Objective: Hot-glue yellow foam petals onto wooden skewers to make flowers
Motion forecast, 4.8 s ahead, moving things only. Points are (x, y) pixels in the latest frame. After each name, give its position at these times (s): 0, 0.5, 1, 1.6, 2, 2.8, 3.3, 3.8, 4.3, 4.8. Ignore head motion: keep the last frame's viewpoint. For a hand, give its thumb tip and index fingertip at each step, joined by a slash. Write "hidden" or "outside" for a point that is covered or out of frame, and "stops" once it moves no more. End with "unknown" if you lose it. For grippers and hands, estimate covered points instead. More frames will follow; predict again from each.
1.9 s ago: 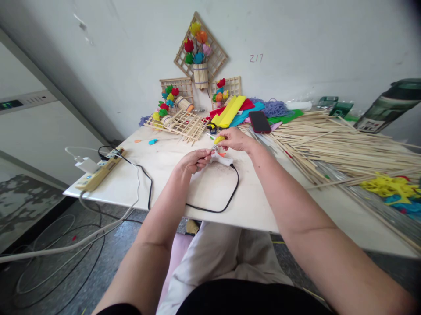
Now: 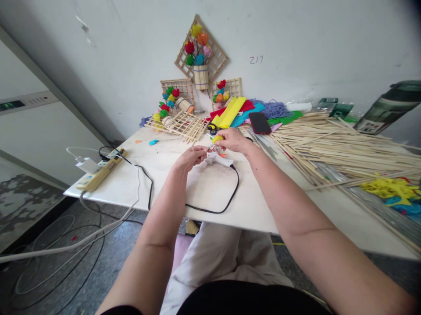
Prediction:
right hand: (217, 144)/(217, 145) (217, 145)/(217, 146) (217, 145)/(217, 146) (218, 145)/(218, 144) (216, 147)/(217, 145) (217, 145)/(211, 136) (216, 145)/(211, 136) (216, 145)/(210, 135) (217, 143)/(213, 135) (215, 140)/(212, 132)

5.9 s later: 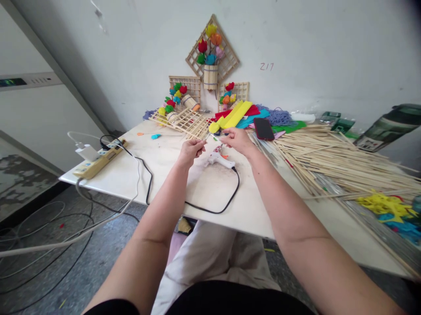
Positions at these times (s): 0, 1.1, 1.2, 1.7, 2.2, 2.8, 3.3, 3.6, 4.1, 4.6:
white hot glue gun: (221, 159) (245, 144) (246, 145) (239, 146) (238, 147) (235, 147) stops
right hand: (219, 141)/(220, 134) (234, 151)/(233, 146) (234, 153)/(233, 147) (229, 157)/(228, 154) stops

